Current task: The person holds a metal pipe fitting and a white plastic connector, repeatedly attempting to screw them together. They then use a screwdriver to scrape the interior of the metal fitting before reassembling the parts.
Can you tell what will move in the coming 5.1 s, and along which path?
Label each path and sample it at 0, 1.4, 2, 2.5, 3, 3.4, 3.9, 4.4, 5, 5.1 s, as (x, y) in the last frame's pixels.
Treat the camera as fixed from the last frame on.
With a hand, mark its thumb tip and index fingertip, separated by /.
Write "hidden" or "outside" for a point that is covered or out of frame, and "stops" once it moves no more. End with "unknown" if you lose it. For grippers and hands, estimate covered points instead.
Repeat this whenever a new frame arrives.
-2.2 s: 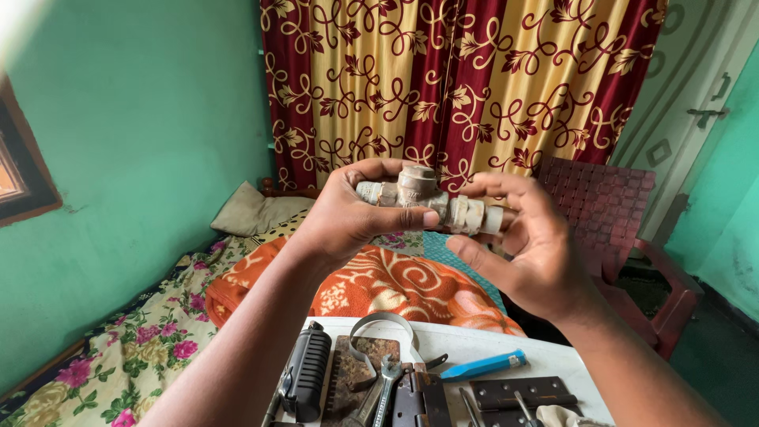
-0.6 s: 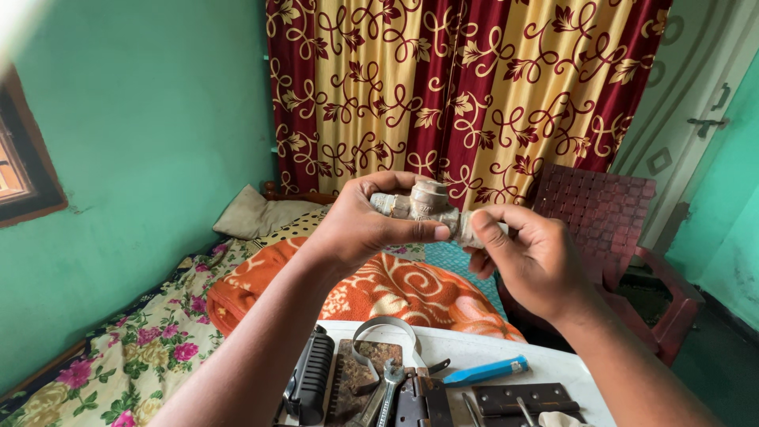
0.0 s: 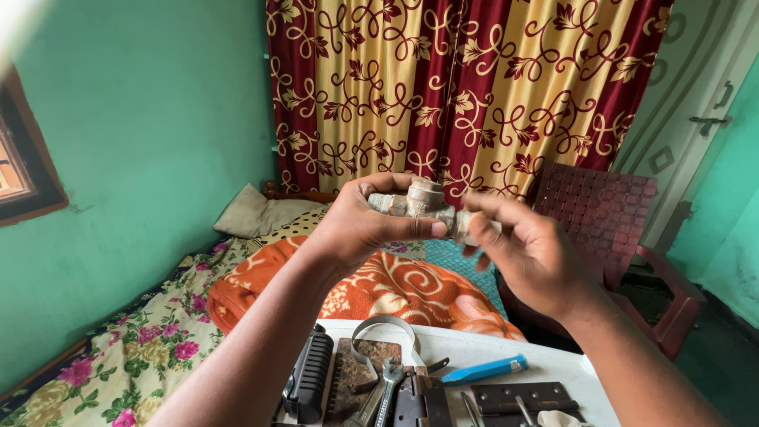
metal pipe fitting: (422, 205) (421, 206) (424, 207) (422, 205) (428, 208) (431, 207) (429, 210) (429, 209) (457, 226) (460, 240)
white plastic connector: (473, 228) (477, 230) (479, 231) (478, 229) (481, 232) (486, 237) (485, 237) (486, 229) (496, 249) (494, 246)
left hand: (437, 232)/(432, 192) (435, 231)/(431, 194) (435, 234)/(432, 195) (438, 229)/(434, 188) (441, 233)/(438, 195) (442, 234)/(439, 193) (441, 236)/(438, 199) (443, 233)/(437, 192) (466, 231)/(466, 228) (469, 216)/(467, 236)
right hand: (474, 227)/(459, 204) (469, 253)/(477, 210) (471, 254)/(468, 210) (461, 267)/(465, 218) (468, 255)/(463, 223) (462, 253)/(481, 218) (472, 258)/(471, 223) (479, 244)/(474, 215) (504, 228)/(511, 237) (509, 222)/(512, 239)

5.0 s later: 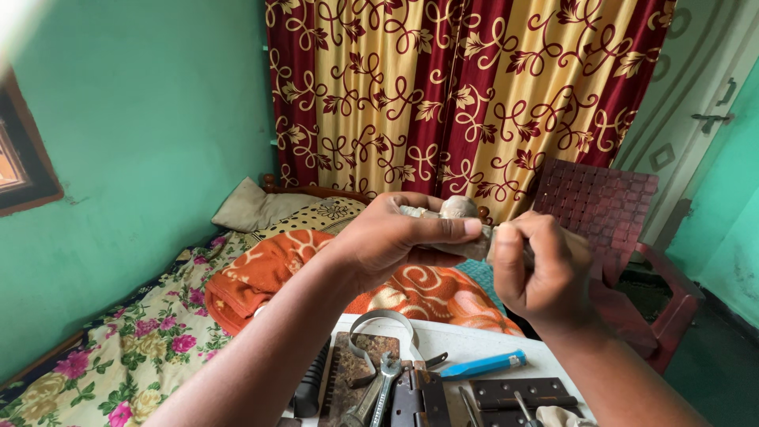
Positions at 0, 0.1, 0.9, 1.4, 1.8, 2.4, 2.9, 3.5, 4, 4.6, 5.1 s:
metal pipe fitting: (457, 221) (460, 236) (452, 213) (455, 217) (460, 219) (451, 241) (431, 244) (457, 241) (443, 221) (447, 263) (445, 257)
white plastic connector: (496, 244) (494, 242) (496, 235) (497, 235) (500, 215) (502, 218) (451, 273) (504, 207) (489, 209) (489, 273) (482, 263)
left hand: (466, 226)/(466, 223) (469, 211)/(467, 231) (475, 231)/(450, 205) (470, 237)/(467, 221) (465, 249)/(467, 200) (461, 271)/(452, 229) (450, 260)/(456, 235) (471, 280)/(460, 242) (474, 260)/(463, 244) (454, 316)/(443, 304) (454, 309)/(462, 281)
right hand: (505, 223)/(512, 233) (510, 217)/(512, 234) (504, 203)/(505, 231) (511, 206)/(513, 226) (518, 192)/(491, 211) (493, 209)/(492, 210) (413, 300)/(459, 250) (495, 190)/(496, 209) (501, 195)/(498, 211) (500, 249)/(500, 253) (498, 232)/(493, 246)

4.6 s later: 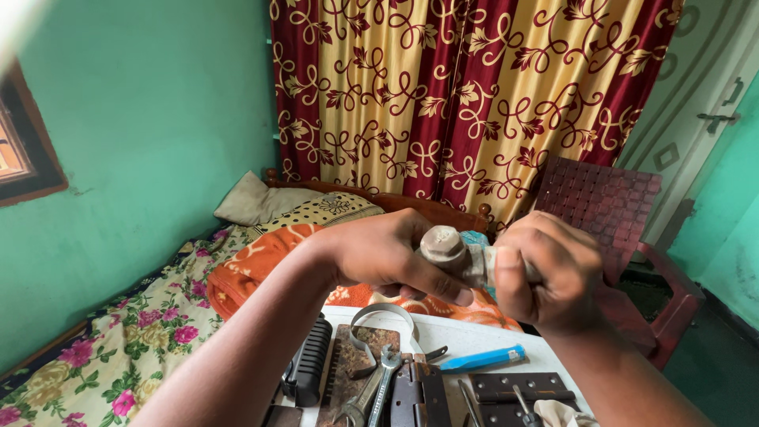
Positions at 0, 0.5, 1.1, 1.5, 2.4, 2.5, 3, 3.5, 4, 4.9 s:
metal pipe fitting: (452, 255) (449, 250) (456, 234) (463, 241) (462, 247) (461, 247) (448, 233) (434, 225) (429, 221) (419, 222)
white plastic connector: (495, 266) (487, 256) (489, 238) (488, 246) (482, 249) (482, 249) (476, 239) (465, 231) stops
left hand: (459, 307)/(447, 296) (458, 301)/(466, 274) (462, 269)/(440, 210) (438, 225)/(445, 202) (435, 261)/(444, 233) (434, 262)/(446, 232) (433, 243)/(435, 224) (417, 242)/(420, 217) (413, 242)/(414, 218) (406, 243)/(406, 217)
right hand: (506, 242)/(505, 246) (504, 225)/(498, 240) (508, 205)/(504, 230) (491, 215)/(480, 245) (494, 213)/(497, 255) (494, 214)/(498, 255) (476, 207)/(483, 239) (468, 217)/(454, 225) (480, 207)/(457, 223) (467, 237)/(456, 217)

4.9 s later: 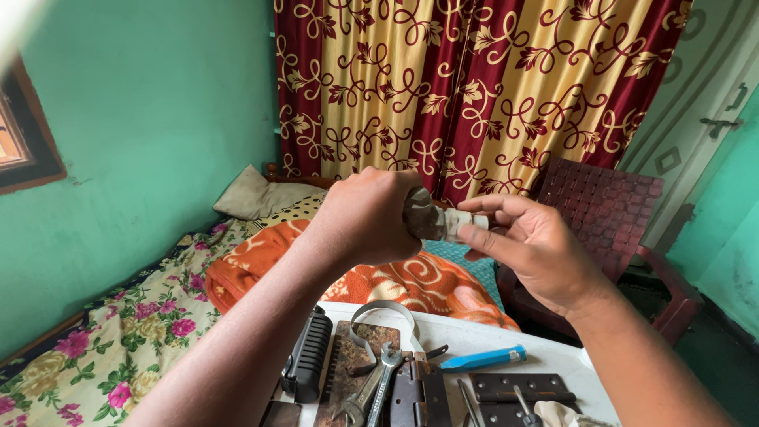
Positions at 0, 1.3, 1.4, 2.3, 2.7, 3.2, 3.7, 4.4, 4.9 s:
left hand: (408, 238)/(410, 211) (401, 232)/(408, 208) (403, 233)/(410, 207) (412, 234)/(415, 212) (411, 231)/(415, 210) (407, 228)/(412, 210) (407, 228)/(410, 209) (397, 229)/(407, 205) (398, 227)/(406, 205)
right hand: (471, 233)/(459, 213) (469, 235)/(456, 208) (476, 219)/(457, 217) (464, 246)/(456, 209) (482, 217)/(458, 219) (473, 235)/(460, 208) (478, 218)/(460, 224) (477, 222)/(459, 217) (467, 234)/(461, 208)

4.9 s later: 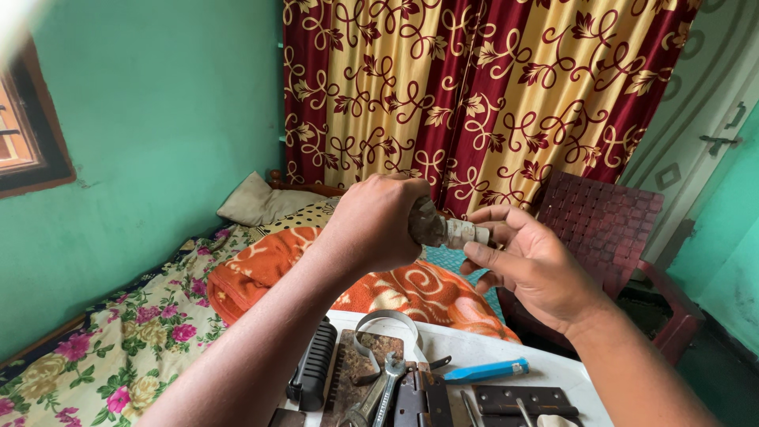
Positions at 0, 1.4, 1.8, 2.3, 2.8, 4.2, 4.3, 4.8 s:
right hand: (475, 246)/(469, 220) (475, 246)/(467, 219) (483, 227)/(464, 238) (480, 242)/(468, 222) (483, 233)/(471, 225) (477, 250)/(469, 220) (485, 235)/(467, 221) (484, 238)/(470, 223)

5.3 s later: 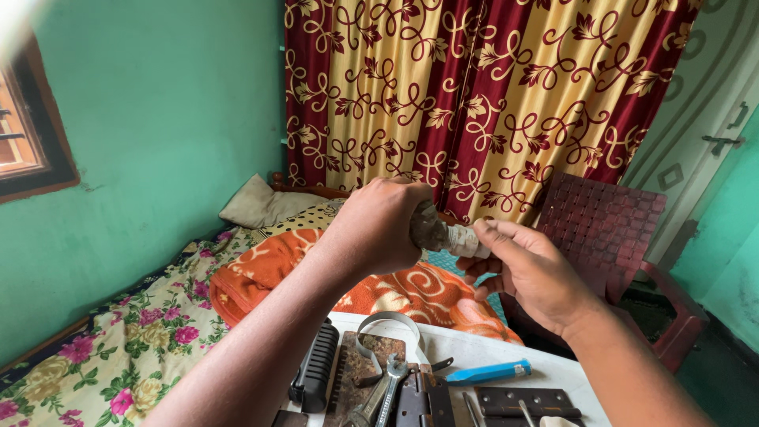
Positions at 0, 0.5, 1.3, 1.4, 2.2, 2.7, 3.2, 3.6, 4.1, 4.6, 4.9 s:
white plastic connector: (467, 242) (466, 243) (523, 201) (531, 200) (490, 236) (488, 238) (485, 234) (481, 232) (481, 232) (471, 235) (474, 238)
left hand: (408, 242)/(421, 215) (407, 242)/(415, 221) (430, 262)/(445, 218) (431, 261)/(450, 219) (432, 264)/(444, 220) (429, 265)/(444, 222) (428, 262)/(440, 219) (426, 259)/(441, 214) (426, 255)/(441, 207) (411, 246)/(422, 207) (414, 246)/(425, 206)
right hand: (484, 226)/(462, 240) (481, 246)/(469, 228) (522, 219)/(537, 187) (530, 217)/(553, 186) (486, 259)/(504, 219) (480, 260)/(500, 220) (478, 257)/(496, 216) (476, 255)/(492, 213) (474, 255)/(491, 212) (466, 256)/(479, 217) (469, 258)/(482, 223)

